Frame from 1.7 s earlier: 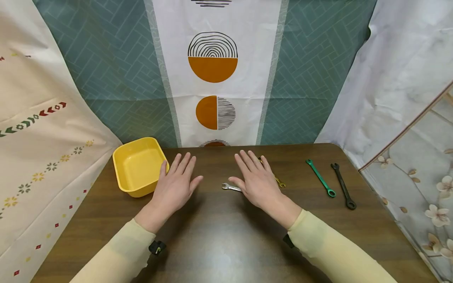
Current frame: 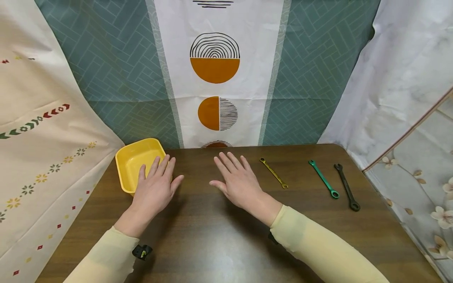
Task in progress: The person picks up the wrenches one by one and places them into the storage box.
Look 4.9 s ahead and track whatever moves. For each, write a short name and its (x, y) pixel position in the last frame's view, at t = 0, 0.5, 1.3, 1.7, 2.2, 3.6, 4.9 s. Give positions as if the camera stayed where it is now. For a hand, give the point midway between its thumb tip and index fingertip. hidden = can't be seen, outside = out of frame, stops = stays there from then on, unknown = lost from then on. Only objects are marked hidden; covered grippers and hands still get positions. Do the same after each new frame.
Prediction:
left hand: (174, 168) (171, 171) (163, 171) (159, 171) unknown
right hand: (211, 171) (206, 171) (197, 171) unknown

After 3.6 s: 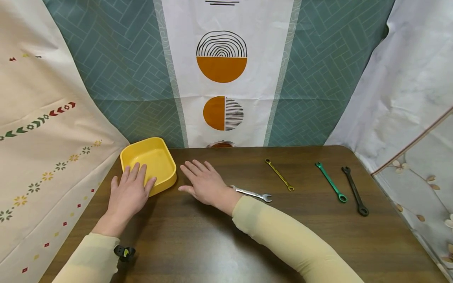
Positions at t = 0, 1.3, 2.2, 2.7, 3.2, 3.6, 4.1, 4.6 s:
yellow plastic storage box: (148, 165) (149, 166) (149, 166) (151, 167) (153, 167) (154, 167) (158, 166) (161, 166)
left hand: (147, 173) (137, 174) (137, 174) (139, 174) (141, 174) (142, 175) (144, 174) (147, 174)

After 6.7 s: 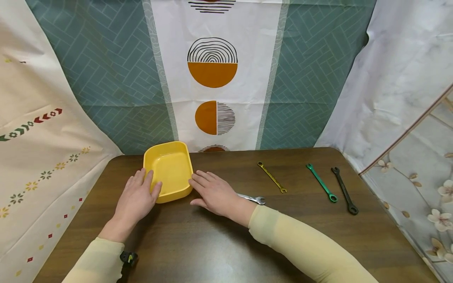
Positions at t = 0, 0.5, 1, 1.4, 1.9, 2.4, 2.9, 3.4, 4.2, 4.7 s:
yellow plastic storage box: (168, 171) (171, 171) (175, 171) (178, 171) (181, 171) (184, 171) (187, 171) (190, 172) (197, 171) (200, 171)
right hand: (187, 192) (190, 193) (194, 194) (196, 194) (199, 195) unknown

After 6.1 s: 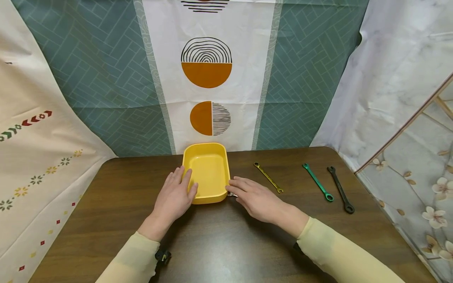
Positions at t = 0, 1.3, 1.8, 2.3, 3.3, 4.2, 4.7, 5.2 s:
right hand: (229, 195) (234, 198) (231, 187) (230, 186) (230, 186) (231, 187) (241, 185) (248, 188)

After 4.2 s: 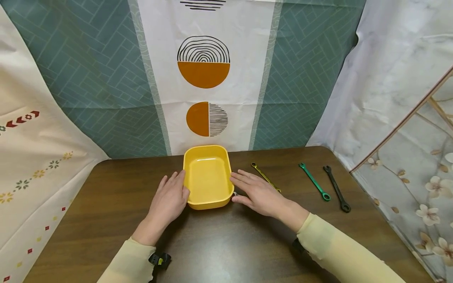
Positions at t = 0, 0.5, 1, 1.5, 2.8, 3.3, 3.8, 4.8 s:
right hand: (230, 189) (239, 186) (246, 189) (247, 191) (253, 200) (255, 202) (256, 203) (258, 204)

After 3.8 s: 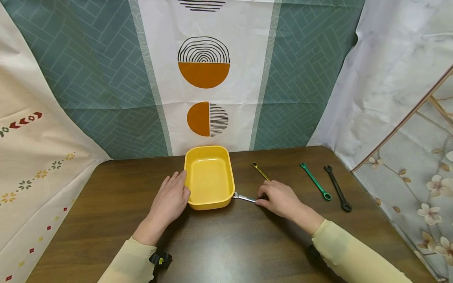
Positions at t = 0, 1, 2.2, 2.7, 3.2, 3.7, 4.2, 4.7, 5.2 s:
silver open-end wrench: (253, 200) (254, 200) (256, 199) (258, 198) (259, 193) (257, 184) (256, 180) (256, 179) (254, 176)
right hand: (257, 203) (259, 203) (260, 205) (260, 204) (259, 199) (257, 191) (256, 186) (255, 184) (254, 181)

